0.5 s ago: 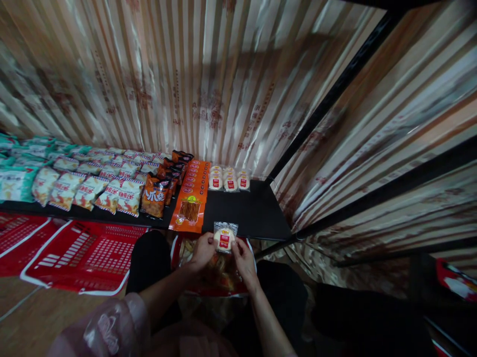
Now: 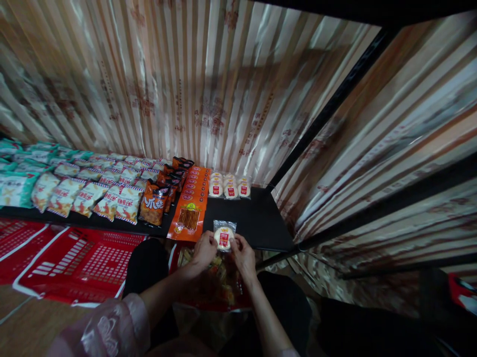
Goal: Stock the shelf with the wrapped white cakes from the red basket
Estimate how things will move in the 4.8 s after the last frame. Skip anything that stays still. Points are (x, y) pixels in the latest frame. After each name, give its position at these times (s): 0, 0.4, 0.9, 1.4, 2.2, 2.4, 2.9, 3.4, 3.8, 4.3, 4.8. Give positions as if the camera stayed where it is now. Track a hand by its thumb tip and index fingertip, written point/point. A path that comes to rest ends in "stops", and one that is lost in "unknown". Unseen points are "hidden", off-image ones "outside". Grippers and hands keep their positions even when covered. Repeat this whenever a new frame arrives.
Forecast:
wrapped white cake with red label: (224, 237) (223, 230) (220, 220) (219, 212) (217, 202) (217, 200) (218, 196) stops
left hand: (214, 242)/(216, 240) (213, 236)/(218, 234) (213, 227)/(214, 219) (214, 219)/(215, 212) (214, 209)/(213, 202) (214, 206)/(214, 202) (215, 202)/(215, 198) (215, 204)/(217, 197) (214, 205)/(217, 198) (196, 208)/(200, 203) (189, 212)/(186, 204)
right hand: (232, 239)/(231, 236) (231, 233)/(229, 232) (228, 223)/(227, 223) (226, 214)/(225, 214) (224, 203)/(224, 202) (224, 201)/(224, 200) (224, 198)/(224, 196) (223, 198)/(224, 196) (224, 197)/(225, 196) (218, 209)/(215, 207) (213, 208)/(212, 205)

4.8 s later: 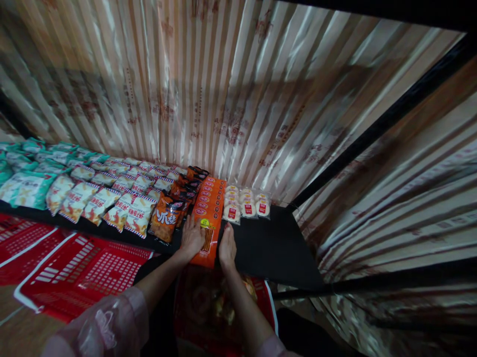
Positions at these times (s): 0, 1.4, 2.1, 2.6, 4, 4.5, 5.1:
left hand: (202, 230)/(199, 219) (200, 230)/(196, 217) (202, 230)/(199, 218) (224, 255)/(232, 245) unknown
right hand: (229, 229)/(227, 224) (223, 229)/(221, 224) (223, 231)/(220, 225) (236, 246)/(229, 240) (212, 305)/(208, 307) unknown

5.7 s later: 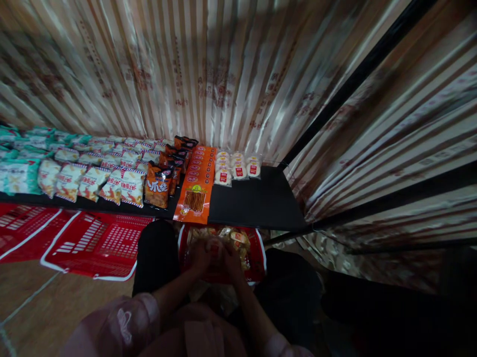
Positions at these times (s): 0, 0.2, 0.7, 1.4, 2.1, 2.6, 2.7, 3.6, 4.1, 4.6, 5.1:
wrapped white cake with red label: (215, 250) (218, 250) (228, 248) (235, 233) (242, 214) (243, 203) (244, 201) (247, 188) (246, 181) (245, 177) (244, 175)
right hand: (223, 248)/(220, 243) (227, 249)/(225, 244) (239, 250)/(239, 244) (244, 240)/(245, 232) (250, 218)/(251, 214) (251, 208)/(250, 205) (251, 206)/(251, 203) (253, 193)/(254, 189) (251, 185)/(253, 182) (249, 182)/(251, 179) unknown

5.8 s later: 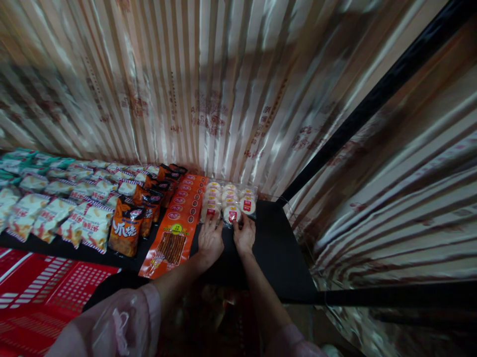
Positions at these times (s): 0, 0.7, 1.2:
left hand: (217, 235)/(223, 222) (219, 238)/(226, 225) (230, 246)/(235, 236)

